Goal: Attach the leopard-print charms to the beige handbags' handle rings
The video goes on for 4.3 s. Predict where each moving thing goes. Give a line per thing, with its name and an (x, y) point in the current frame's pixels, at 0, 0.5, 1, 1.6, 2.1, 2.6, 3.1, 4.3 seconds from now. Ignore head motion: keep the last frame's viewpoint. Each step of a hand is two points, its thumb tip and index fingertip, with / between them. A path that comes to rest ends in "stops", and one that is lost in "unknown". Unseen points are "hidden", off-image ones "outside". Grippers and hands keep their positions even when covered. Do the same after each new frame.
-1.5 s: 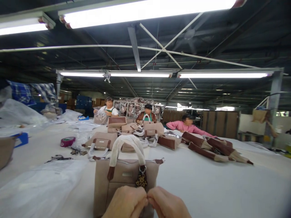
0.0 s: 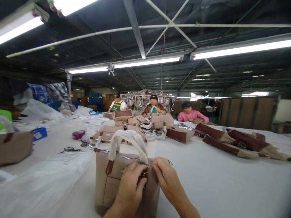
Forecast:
leopard-print charm: (144, 174) (136, 177) (132, 181) (131, 184) (138, 190) (140, 191) (140, 183) (136, 183)
left hand: (142, 179)/(148, 172) (133, 183)/(137, 180) (131, 186)/(133, 185) (136, 187)/(134, 178) (135, 190)/(138, 186) (131, 183)/(137, 187) (132, 184)/(137, 176) (129, 175)/(138, 169)
right hand: (154, 165)/(152, 172) (156, 167)/(154, 175) (151, 179)/(152, 189) (150, 180)/(149, 189) (148, 181)/(147, 190) (148, 180)/(146, 188) (147, 178)/(146, 185) (146, 173)/(142, 182)

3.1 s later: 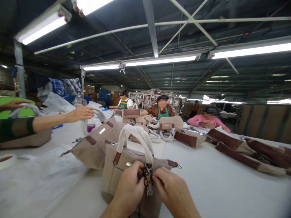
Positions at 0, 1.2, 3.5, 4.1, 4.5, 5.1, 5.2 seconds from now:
beige handbag with wrapped handles: (132, 179) (132, 179) (115, 164) (115, 176) (121, 170) (119, 175) (119, 177)
leopard-print charm: (148, 180) (144, 179) (137, 173) (137, 194) (142, 188) (147, 192) (146, 195)
left hand: (141, 180)/(146, 174) (139, 171)/(147, 167) (139, 159)/(137, 163) (139, 167)/(143, 174) (146, 171)/(148, 182) (147, 181)/(151, 185) (145, 178)/(149, 187)

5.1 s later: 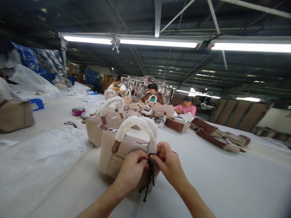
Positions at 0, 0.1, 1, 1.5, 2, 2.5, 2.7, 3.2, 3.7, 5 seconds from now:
beige handbag with wrapped handles: (129, 159) (129, 161) (122, 173) stops
leopard-print charm: (151, 171) (150, 174) (153, 181) (154, 177) (148, 186) stops
left hand: (147, 161)/(150, 165) (144, 159)/(148, 166) (151, 159)/(147, 161) (147, 157)/(151, 166) (143, 146)/(141, 156) (145, 145)/(143, 152) (142, 146)/(140, 149) (147, 154)/(146, 158) (147, 153)/(148, 157) (145, 154)/(148, 163)
right hand: (154, 155)/(157, 150) (154, 154)/(156, 151) (153, 156)/(148, 162) (153, 151)/(149, 160) (165, 147)/(162, 150) (148, 150)/(149, 156) (146, 152)/(147, 159) (149, 150)/(147, 156) (151, 152)/(149, 158) (151, 153)/(152, 164)

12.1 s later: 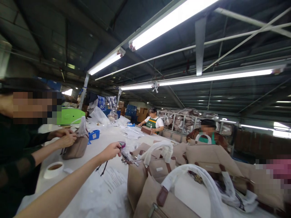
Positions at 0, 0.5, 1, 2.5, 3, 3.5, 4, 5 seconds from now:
beige handbag with wrapped handles: (166, 207) (166, 207) (166, 207) (166, 207) outside outside outside outside
left hand: (123, 151)/(123, 152) outside outside unknown

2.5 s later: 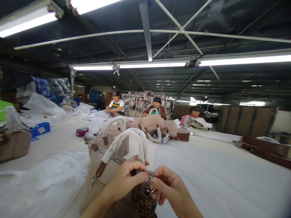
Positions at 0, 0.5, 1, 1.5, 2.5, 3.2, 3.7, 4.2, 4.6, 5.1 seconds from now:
beige handbag with wrapped handles: (116, 185) (111, 186) (109, 186) (109, 188) (106, 193) (109, 192) (108, 193) (105, 196) (108, 197) (102, 199)
leopard-print charm: (147, 206) (146, 197) (153, 187) (149, 180) (148, 187) (142, 193) (143, 194) (142, 189) (138, 192) (133, 192)
left hand: (146, 177)/(148, 180) (143, 171)/(142, 177) (142, 173)/(141, 180) (142, 168)/(138, 180) (140, 175)/(140, 184) (132, 180)/(144, 161) (131, 190)/(146, 163) (132, 185)/(144, 164) (132, 189)/(140, 159) (133, 171)/(139, 163)
right hand: (149, 177)/(153, 182) (145, 185)/(148, 173) (147, 174)/(150, 179) (141, 179)/(143, 173) (142, 184)/(140, 182) (138, 193)/(137, 189) (141, 194)/(138, 192) (138, 189)/(138, 180) (138, 193)/(134, 183) (136, 194)/(131, 184)

